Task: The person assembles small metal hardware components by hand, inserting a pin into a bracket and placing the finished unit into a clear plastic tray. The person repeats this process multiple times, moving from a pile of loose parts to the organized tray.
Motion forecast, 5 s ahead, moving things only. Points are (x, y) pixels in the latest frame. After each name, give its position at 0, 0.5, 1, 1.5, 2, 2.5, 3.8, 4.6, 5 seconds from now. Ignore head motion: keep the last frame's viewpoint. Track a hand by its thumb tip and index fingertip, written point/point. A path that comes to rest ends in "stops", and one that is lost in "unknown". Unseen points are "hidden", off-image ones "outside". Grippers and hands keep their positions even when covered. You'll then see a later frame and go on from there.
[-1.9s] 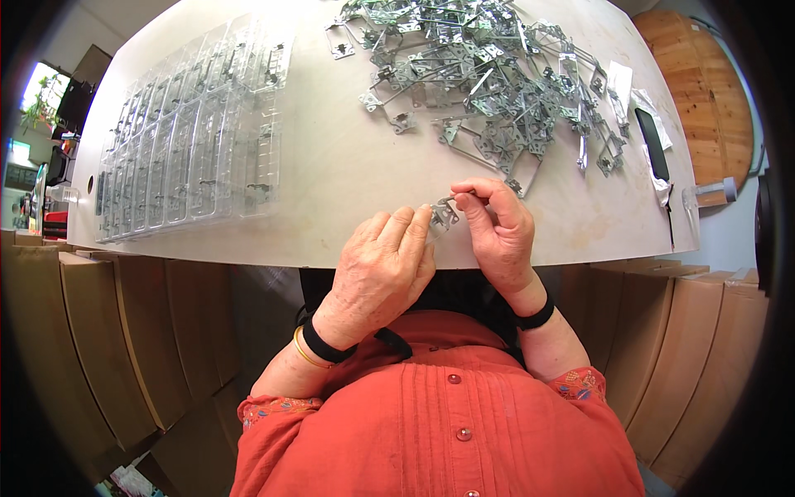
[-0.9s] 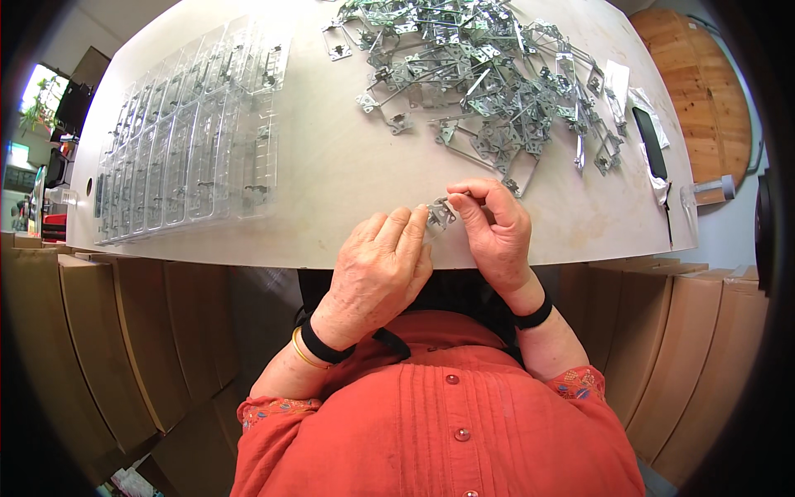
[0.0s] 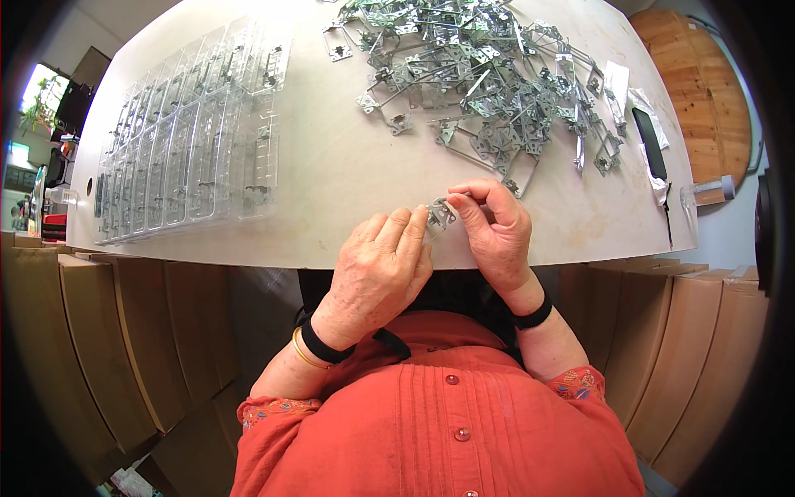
rectangular metal bracket: (434, 217) (427, 214) (420, 210) (419, 210) (419, 210) (419, 210) (416, 208) (443, 207) (430, 202)
left hand: (416, 247)/(422, 208) (413, 245)/(417, 204) (405, 240)/(409, 201) (405, 240)/(409, 201) (406, 241)/(409, 202) (405, 241)/(409, 202) (408, 244)/(407, 202) (428, 231)/(424, 197) (431, 217)/(415, 179)
right hand: (452, 200)/(456, 193) (458, 197)/(460, 187) (451, 202)/(449, 192) (450, 204)/(448, 194) (450, 203)/(449, 192) (448, 203)/(448, 194) (457, 195)/(456, 187) (486, 190)/(480, 184) (486, 185)/(480, 181)

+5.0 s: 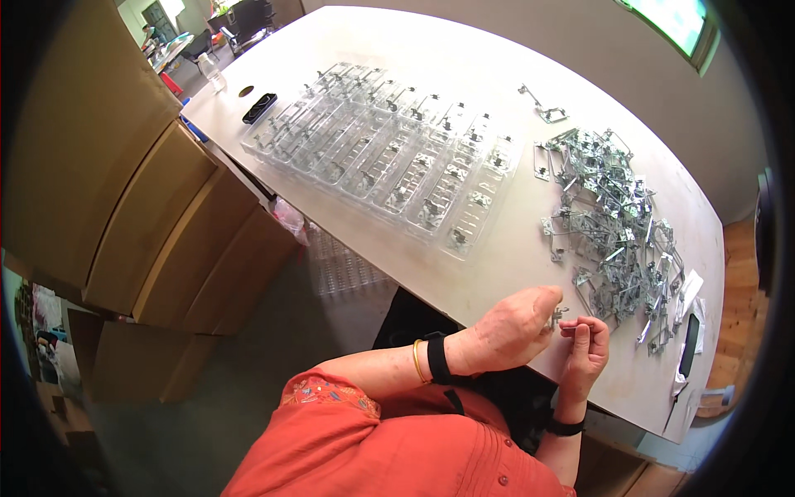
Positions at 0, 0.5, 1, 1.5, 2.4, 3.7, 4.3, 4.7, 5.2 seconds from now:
rectangular metal bracket: (555, 317) (538, 309) (531, 303) (526, 305) (539, 311) hidden (352, 134) (349, 136) (339, 138)
left hand: (546, 327)/(559, 298) (529, 325)/(537, 294) (514, 320)/(522, 293) (498, 297)/(511, 284) (524, 314)/(516, 311) (321, 135)/(318, 144) (336, 138)/(331, 146) (326, 136)/(329, 133) (303, 152)/(310, 149)

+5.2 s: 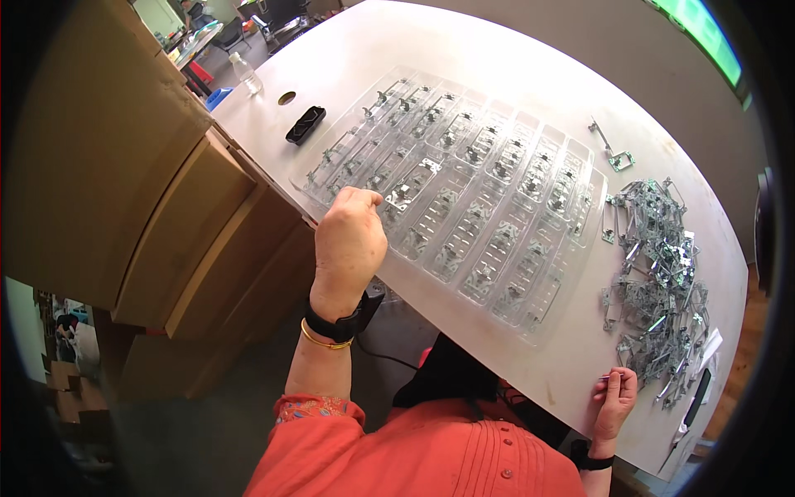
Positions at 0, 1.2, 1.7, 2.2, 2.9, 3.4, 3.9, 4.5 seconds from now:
left hand: (368, 202)/(375, 196) (383, 202)/(389, 197) (387, 207)/(398, 195) (389, 204)/(401, 195) (391, 203)/(401, 195) (419, 232)/(418, 225) (536, 393)/(515, 389) (537, 384)/(518, 379)

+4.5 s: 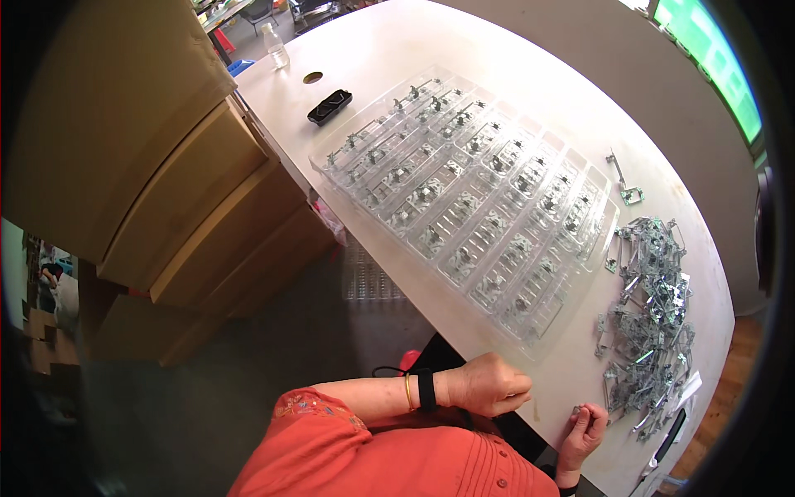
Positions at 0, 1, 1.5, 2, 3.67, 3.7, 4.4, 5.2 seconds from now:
small metal pin: (578, 411) (572, 417) (569, 420) (571, 408) hidden hidden hidden (572, 427)
rectangular metal bracket: hidden hidden hidden hidden (614, 419) (614, 419) (605, 417) (576, 408)
left hand: (525, 399)/(507, 393) (526, 400)/(504, 394) (521, 400)/(499, 395) (523, 387)/(504, 387) (590, 399)/(585, 396) (593, 399)/(588, 395) (589, 409)/(590, 406) (535, 418)/(563, 400)
right hand: (586, 410)/(584, 409) (582, 413)/(581, 413) (575, 416)/(575, 414) (578, 406)/(576, 406) (558, 433)/(565, 435) (557, 434)/(565, 436) (553, 437)/(560, 439) (568, 428)/(576, 426)

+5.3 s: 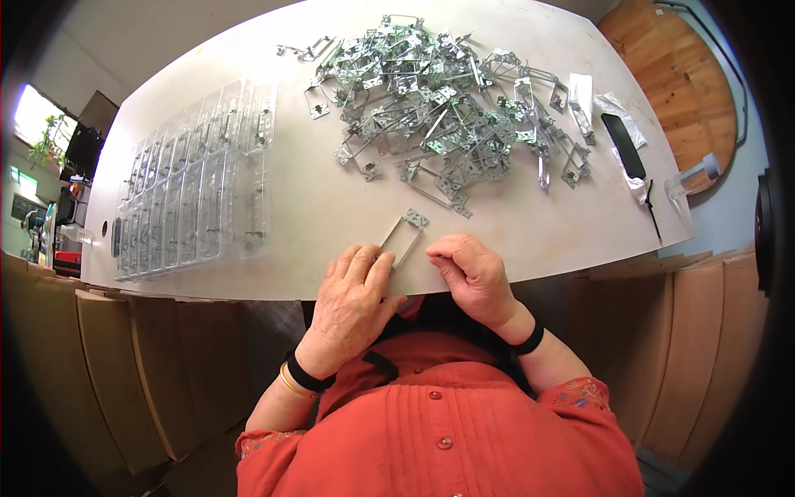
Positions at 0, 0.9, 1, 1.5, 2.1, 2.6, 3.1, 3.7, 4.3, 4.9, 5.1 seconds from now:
small metal pin: (435, 256) (436, 242) (431, 237) (435, 238) (453, 221) (450, 221) (446, 221) (441, 224) hidden hidden hidden
rectangular metal bracket: (400, 241) (390, 244) (385, 241) (386, 234) (395, 241) (397, 245) (397, 246) (400, 248) (374, 244) stops
left hand: (396, 298)/(391, 254) (378, 270)/(379, 251) (371, 260)/(371, 240) (376, 249)/(371, 228) (386, 265)/(379, 233) (387, 269)/(382, 236) (387, 270)/(382, 237) (382, 272)/(379, 241) (343, 263)/(343, 233) stops
right hand: (437, 258)/(435, 250) (438, 248)/(432, 237) (435, 245)/(430, 234) (436, 248)/(433, 235) (448, 224)/(452, 216) (445, 223)/(444, 214) (442, 224)/(438, 213) (435, 229)/(436, 218) (404, 227)/(408, 218) stops

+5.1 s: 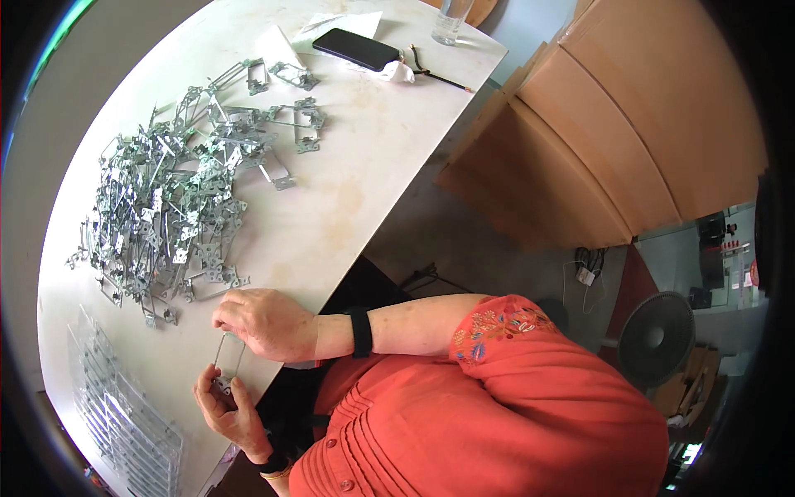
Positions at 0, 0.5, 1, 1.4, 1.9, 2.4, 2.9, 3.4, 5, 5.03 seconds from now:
small metal pin: hidden hidden (235, 316) (244, 302) (241, 300) (241, 309) (242, 305) (241, 306) (249, 313) (248, 313)
left hand: (234, 383)/(209, 367) (239, 381)/(215, 367) (247, 377)/(221, 364) (251, 374)/(223, 360) (252, 373)/(222, 360) (254, 373)/(223, 360) (252, 374)/(223, 359) (252, 374)/(222, 360) (246, 371)/(216, 359) (246, 371)/(216, 359)
right hand: (227, 331)/(225, 325) (230, 327)/(227, 321) (239, 318)/(227, 313) (246, 310)/(238, 302) (245, 307)/(235, 300) (242, 306)/(235, 301) (243, 309)/(237, 302) (243, 308)/(237, 303) (249, 312)/(245, 306) (249, 313)/(244, 306)

